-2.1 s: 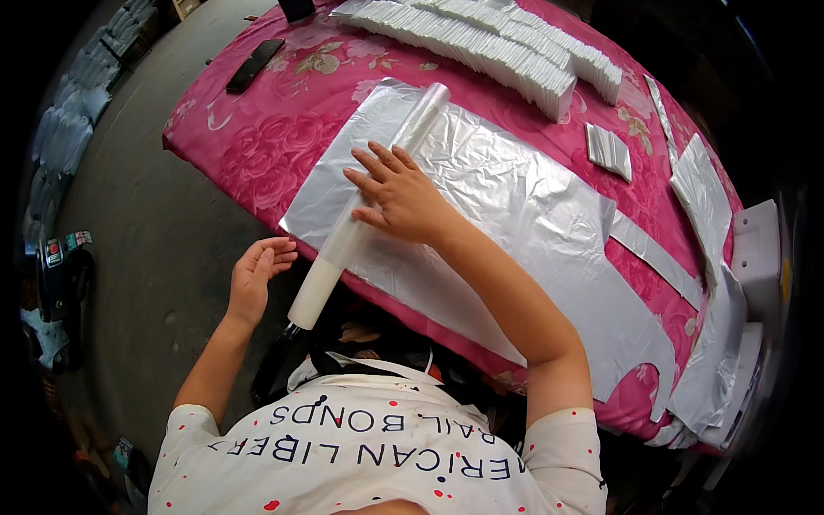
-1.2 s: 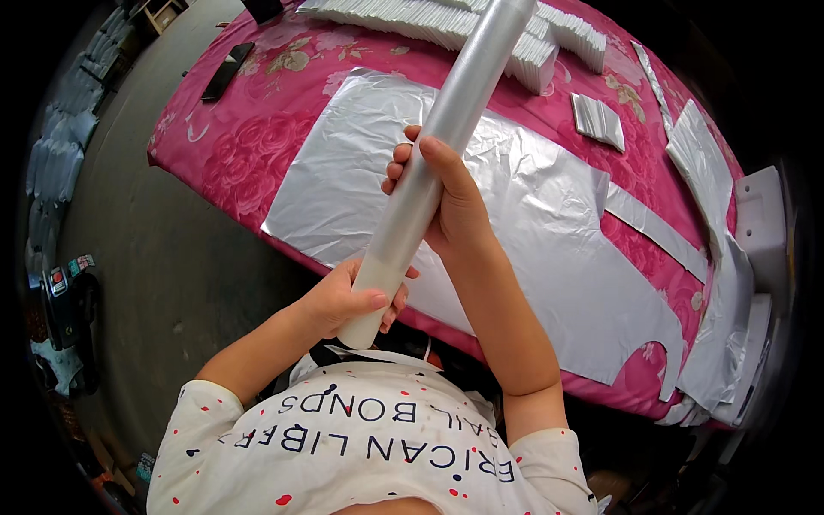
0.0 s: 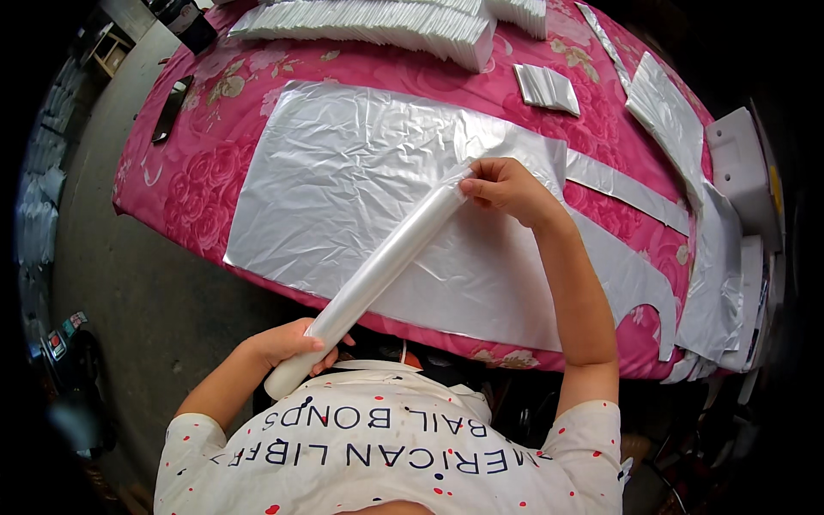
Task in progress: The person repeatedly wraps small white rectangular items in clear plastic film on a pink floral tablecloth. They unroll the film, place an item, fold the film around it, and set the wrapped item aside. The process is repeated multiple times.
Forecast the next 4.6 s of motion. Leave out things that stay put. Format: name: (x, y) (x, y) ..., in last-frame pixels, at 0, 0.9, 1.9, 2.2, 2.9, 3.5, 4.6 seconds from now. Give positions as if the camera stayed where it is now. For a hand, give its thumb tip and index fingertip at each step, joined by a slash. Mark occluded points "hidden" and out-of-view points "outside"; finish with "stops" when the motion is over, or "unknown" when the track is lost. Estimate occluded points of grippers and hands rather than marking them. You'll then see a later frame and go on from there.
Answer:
cream plastic pipe: (372, 283) (430, 249) (525, 184) (503, 230) (476, 136) stops
thin white plastic apron: (393, 259) (469, 203) (456, 212) (460, 240) (450, 235) (451, 252) (458, 209)
left hand: (322, 346)/(350, 343) (391, 265)/(406, 225) (442, 363)/(457, 303) (424, 347)/(457, 292) (403, 336)/(430, 321) (416, 297)/(444, 254) (428, 251)/(442, 229)
right hand: (463, 184)/(463, 190) (535, 133)/(536, 138) (543, 215)/(547, 181) (535, 256)/(533, 219) (494, 190)/(477, 162) (468, 277)/(452, 255) (473, 238)/(466, 203)

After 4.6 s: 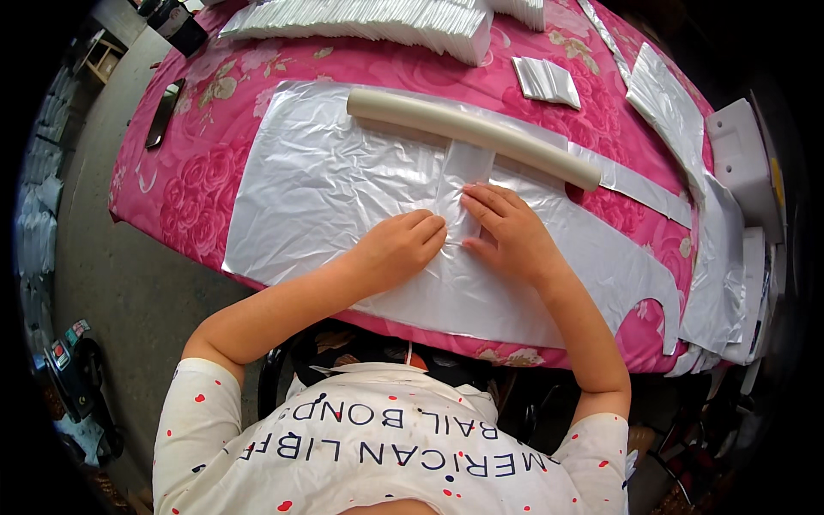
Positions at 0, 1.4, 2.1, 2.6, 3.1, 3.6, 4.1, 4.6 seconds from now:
cream plastic pipe: (476, 131) (476, 131) (476, 131) (476, 131) (476, 131) (476, 131) (514, 219) (531, 261)
thin white plastic apron: (460, 206) (451, 210) (450, 214) (347, 316) (452, 156) (561, 83) (574, 87) (574, 87)
left hand: (429, 250)/(443, 227) (441, 235)/(430, 169) (473, 273)/(448, 180) (333, 327)/(348, 329) (346, 314)/(349, 287) (370, 318)/(379, 293) (484, 287)/(501, 233) (515, 322)/(534, 271)
right hand: (475, 236)/(467, 201) (468, 215)/(474, 235) (484, 241)/(495, 233) (324, 299)/(331, 244) (480, 161)/(480, 154) (564, 91)/(576, 83) (521, 298)/(535, 269) (653, 297)/(662, 285)

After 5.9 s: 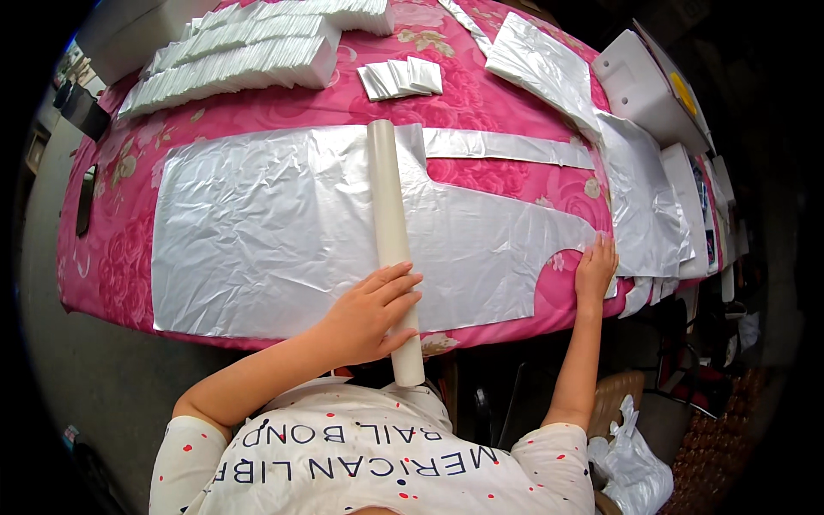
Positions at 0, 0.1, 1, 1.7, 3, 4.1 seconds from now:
cream plastic pipe: (393, 248) (393, 248) (393, 248) (403, 253) (407, 252) (411, 251)
thin white plastic apron: (354, 232) (355, 232) (348, 231) (334, 237) (339, 223) (326, 220)
left hand: (410, 332)/(419, 296) (410, 332)/(419, 296) (363, 290)/(369, 290) (312, 263)/(323, 216) (388, 264)/(385, 216) (378, 223)/(378, 182)
right hand: (587, 248)/(601, 233) (582, 246)/(590, 232) (382, 377)/(375, 335) (413, 369)/(427, 365) (528, 121)/(517, 110) (371, 250)/(364, 208)

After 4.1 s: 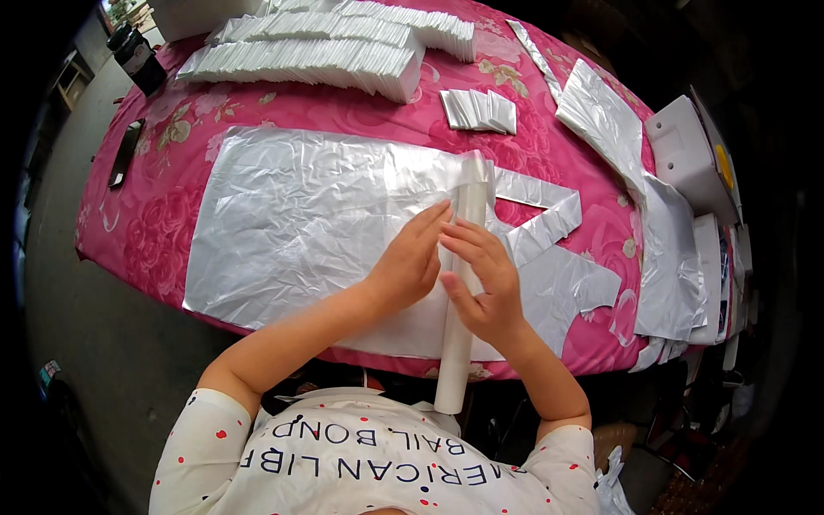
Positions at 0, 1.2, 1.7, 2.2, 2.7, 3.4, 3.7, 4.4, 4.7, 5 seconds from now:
cream plastic pipe: (462, 281) (243, 248) (231, 234) (338, 238) (342, 281) (332, 318) (325, 332) (387, 290) (396, 274) (396, 274)
thin white plastic apron: (380, 232) (240, 227) (226, 210) (337, 226) (357, 263) (348, 297) (390, 270) (412, 231) (400, 232) (391, 232)
left hand: (443, 250)/(449, 211) (206, 332)/(191, 304) (219, 364)/(251, 305) (315, 362)/(331, 318) (297, 349)/(310, 341) (298, 386)/(305, 366) (284, 392)/(292, 383) (359, 308)/(360, 267) (371, 362)/(386, 310) (376, 374)/(388, 317)
right hand: (441, 278)/(443, 237) (223, 259)/(215, 231) (205, 176)/(210, 167) (324, 188)/(332, 167) (406, 180)/(402, 181) (418, 219)/(421, 227) (475, 184)/(474, 188) (468, 155)/(466, 160) (446, 154)/(445, 156) (450, 148)/(453, 137)

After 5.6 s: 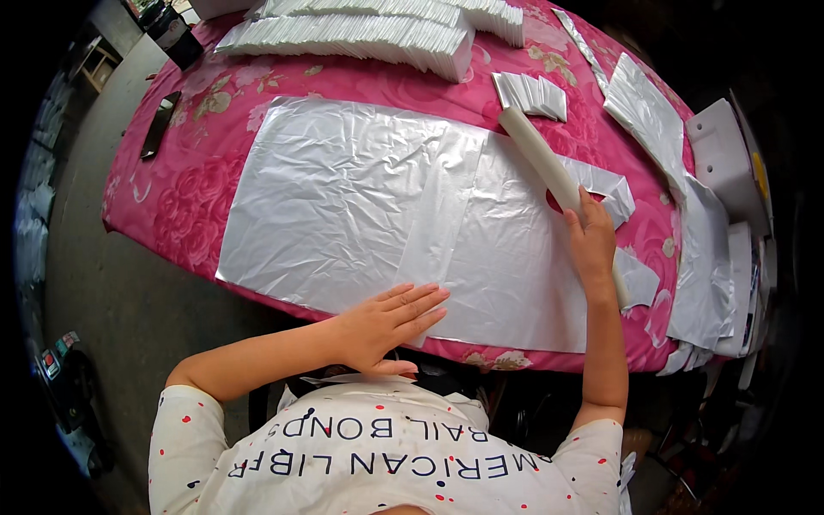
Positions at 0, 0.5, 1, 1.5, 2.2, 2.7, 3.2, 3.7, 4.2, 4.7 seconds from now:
cream plastic pipe: (570, 200) (430, 237) (450, 163) stops
thin white plastic apron: (435, 232) (432, 263) (425, 261) (427, 283) (436, 223) (439, 223) (442, 233) (428, 297) (432, 254) (433, 250)
left hand: (416, 371)/(442, 308) (410, 351)/(440, 321) (400, 354)/(425, 334) (403, 327)/(429, 300) (416, 278)/(415, 226) (429, 308)/(436, 251) (411, 277)/(418, 268) (395, 328)/(419, 300) (410, 272)/(398, 223) (428, 267)/(432, 219)
right hand: (567, 212)/(578, 187) (450, 257)/(437, 222) (468, 223)/(452, 194) (445, 304)/(429, 280) (453, 247)/(454, 259) (455, 264)/(450, 227) (471, 246)/(449, 225) (449, 312)/(434, 299) (451, 265)/(449, 270) (449, 257)/(453, 272)

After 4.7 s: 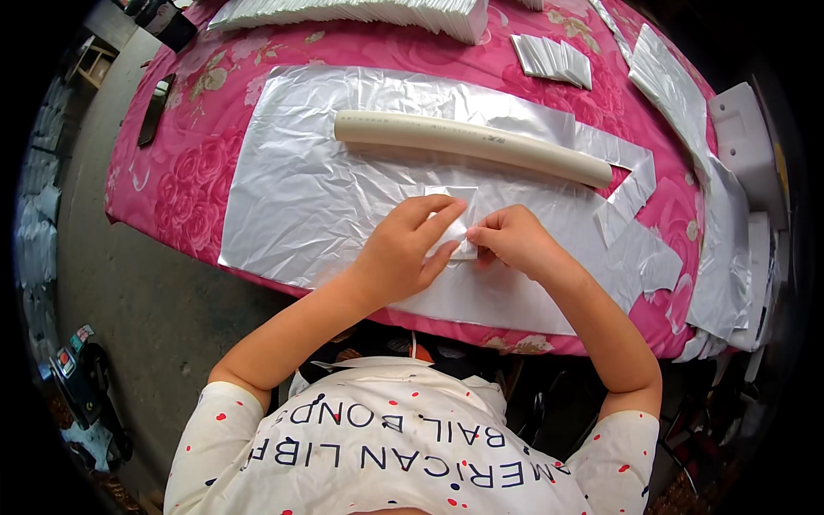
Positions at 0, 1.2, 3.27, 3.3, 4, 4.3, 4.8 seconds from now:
cream plastic pipe: (475, 142) (475, 142) (503, 242) (506, 244) (515, 249) stops
thin white plastic apron: (453, 224) (373, 333) (590, 68) stops
thin white plastic apron: (399, 187) (399, 187) (456, 198) (457, 198) (464, 202) (486, 216) (464, 204)
left hand: (448, 244)/(454, 192) (356, 343)/(381, 304) (511, 308)/(516, 215) (511, 312)/(522, 219) (523, 310)/(538, 227) (524, 309)/(539, 226) (528, 307)/(544, 227)
right hand: (471, 232)/(474, 248) (405, 348)/(392, 273) (685, 225)/(700, 220) (690, 226)/(706, 222) (682, 319)/(697, 314) (547, 292)/(568, 250) (668, 294)/(672, 287)

